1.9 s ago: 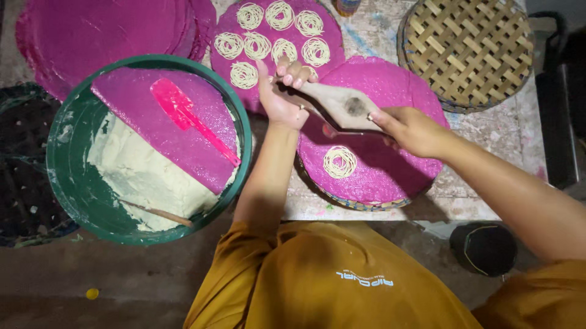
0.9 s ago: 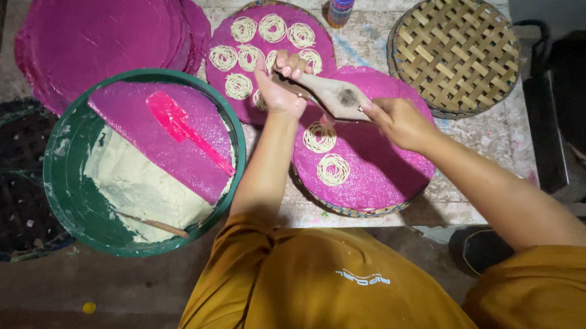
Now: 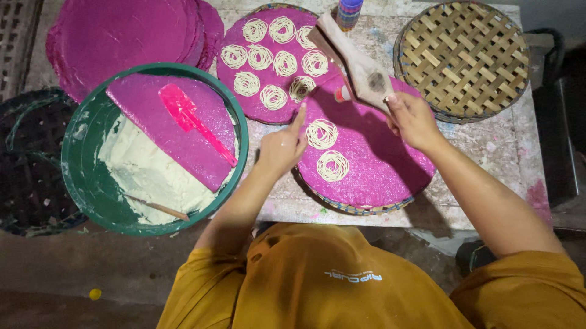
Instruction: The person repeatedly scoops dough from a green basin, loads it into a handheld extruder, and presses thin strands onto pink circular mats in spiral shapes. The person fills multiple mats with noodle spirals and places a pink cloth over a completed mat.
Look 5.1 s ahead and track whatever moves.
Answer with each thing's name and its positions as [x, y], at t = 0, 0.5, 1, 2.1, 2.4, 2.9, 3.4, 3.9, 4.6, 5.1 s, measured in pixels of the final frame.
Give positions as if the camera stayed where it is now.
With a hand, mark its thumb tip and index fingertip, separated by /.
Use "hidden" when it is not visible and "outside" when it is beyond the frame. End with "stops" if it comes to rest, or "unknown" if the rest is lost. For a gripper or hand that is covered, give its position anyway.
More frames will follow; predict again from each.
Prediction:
wooden handheld noodle press: [366, 79] [285, 253] [166, 228] [68, 158] [68, 155] [49, 147] [129, 154] [135, 152] [102, 162] [96, 142]
flat wooden dough spatula: [157, 207] [157, 207] [157, 207] [96, 141] [95, 119] [156, 180] [122, 159] [56, 173] [76, 171] [29, 122]
left hand: [306, 134]/[304, 100] [271, 226]/[284, 211] [99, 240]/[124, 219] [95, 164]/[96, 160] [97, 163]/[98, 161] [81, 155]/[64, 147] [146, 167]/[127, 133] [153, 170]/[146, 151] [124, 167]/[100, 132] [120, 142]/[80, 120]
right hand: [387, 95]/[386, 114] [307, 241]/[301, 182] [225, 224]/[237, 207] [158, 159]/[151, 146] [146, 150]/[149, 145] [188, 177]/[188, 170] [162, 154]/[164, 146] [134, 149]/[125, 146] [140, 165]/[129, 152] [125, 149]/[96, 126]

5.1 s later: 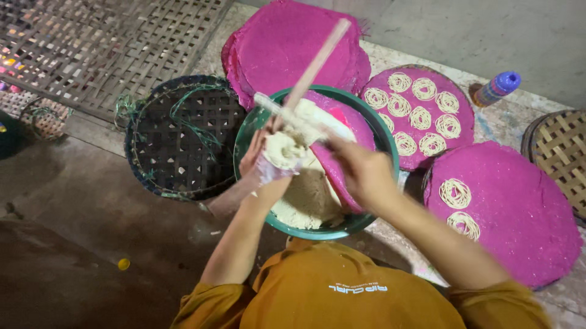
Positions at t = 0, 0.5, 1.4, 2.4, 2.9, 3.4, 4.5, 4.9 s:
wooden handheld noodle press: [277, 142] [274, 121] [382, 165] [554, 238] outside [585, 233] [498, 206] [503, 197]
flat wooden dough spatula: [295, 120] [320, 135] hidden [310, 211] stops
round woven tray with pink mat: [502, 215] [502, 215] [502, 215] [502, 215] [468, 213] [471, 218] [510, 217] [510, 217]
left hand: [292, 148]/[277, 121] [293, 135]/[278, 110] [338, 206]/[354, 190] [502, 229]/[517, 205] [427, 168]/[431, 163] [407, 229]/[401, 208] [442, 148]/[454, 151] [447, 138]/[458, 143]
right hand: [338, 162]/[329, 136] [337, 167]/[331, 149] [410, 178]/[424, 119] [584, 308]/[529, 254] outside [571, 289]/[543, 251] [533, 232]/[511, 260] [535, 226]/[517, 255]

